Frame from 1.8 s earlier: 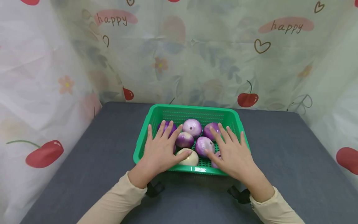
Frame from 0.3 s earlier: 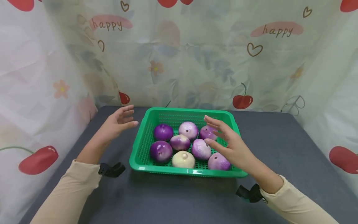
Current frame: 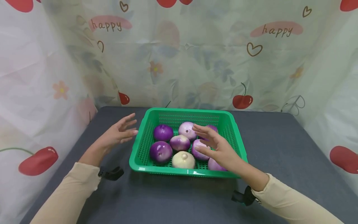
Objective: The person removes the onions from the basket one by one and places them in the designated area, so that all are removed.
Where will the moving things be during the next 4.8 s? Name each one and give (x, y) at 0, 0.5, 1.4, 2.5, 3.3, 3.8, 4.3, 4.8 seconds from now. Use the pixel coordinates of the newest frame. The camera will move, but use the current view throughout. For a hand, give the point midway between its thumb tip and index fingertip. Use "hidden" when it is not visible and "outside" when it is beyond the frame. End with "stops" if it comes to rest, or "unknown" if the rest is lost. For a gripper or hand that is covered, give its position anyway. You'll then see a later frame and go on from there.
cream onion with a purple base: (183, 161) (183, 161) (182, 160) (205, 143) (260, 109) (251, 124) (248, 127) (248, 127)
left hand: (138, 122) (142, 126) stops
right hand: (194, 136) (183, 146) (182, 157) (206, 142) (258, 108) (248, 122) (245, 125) (245, 125)

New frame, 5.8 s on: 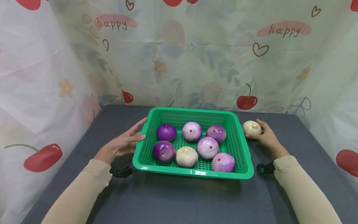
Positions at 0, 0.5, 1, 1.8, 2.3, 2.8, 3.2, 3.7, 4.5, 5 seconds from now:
purple onion with a pale lilac end: (208, 147) (208, 147) (208, 147) (208, 147) (202, 152) (206, 136) (230, 122) (269, 112) (277, 120) (276, 129)
right hand: (249, 126) (256, 110) (227, 118) (203, 143) (200, 150) (205, 135) (230, 121) (268, 113) (275, 119) (274, 127)

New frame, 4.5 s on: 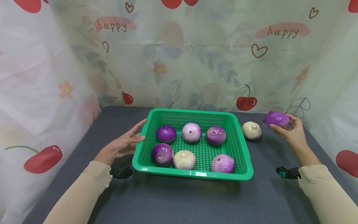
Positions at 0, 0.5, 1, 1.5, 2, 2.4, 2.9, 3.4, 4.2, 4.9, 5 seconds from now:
purple onion with a pale lilac end: (276, 121) (275, 130) (272, 131) stops
right hand: (274, 119) (273, 128) (273, 130) (271, 132) (271, 131) (273, 128) (263, 103) (204, 133) (186, 154) (186, 159) (186, 160)

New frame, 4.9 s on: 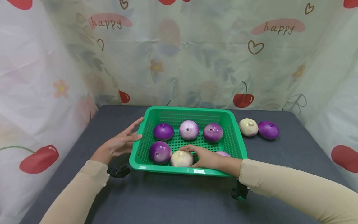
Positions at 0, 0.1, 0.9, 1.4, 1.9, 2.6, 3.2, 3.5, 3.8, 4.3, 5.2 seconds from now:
cream and purple onion: (181, 159) (182, 159) (185, 155) (209, 132) (263, 110) (293, 118) (291, 131) stops
right hand: (183, 157) (183, 158) (185, 152) (211, 131) (264, 111) (289, 117) (290, 129) (288, 130) (288, 131) (289, 130) (292, 124)

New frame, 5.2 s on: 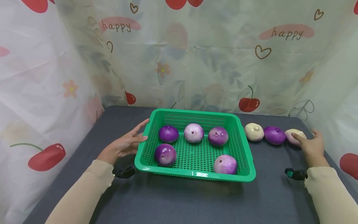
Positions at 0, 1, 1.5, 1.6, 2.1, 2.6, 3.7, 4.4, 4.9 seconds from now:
large violet onion with a lilac end: (225, 165) (225, 165) (225, 165) (225, 165) (213, 165) (210, 162) (260, 128) (270, 138) (261, 148)
right hand: (300, 129) (229, 123) (211, 144) (210, 147) (208, 159) (205, 158) (259, 126) (269, 137) (261, 145)

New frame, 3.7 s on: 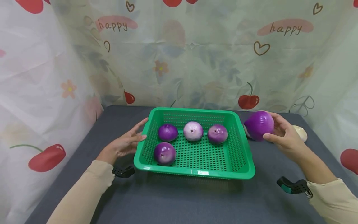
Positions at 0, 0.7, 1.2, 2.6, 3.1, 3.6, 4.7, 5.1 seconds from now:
large violet onion with a lilac end: (259, 125) (270, 135) (261, 145) stops
right hand: (258, 123) (268, 134) (261, 142) (260, 145) (260, 144) (260, 144) (271, 122) (246, 99)

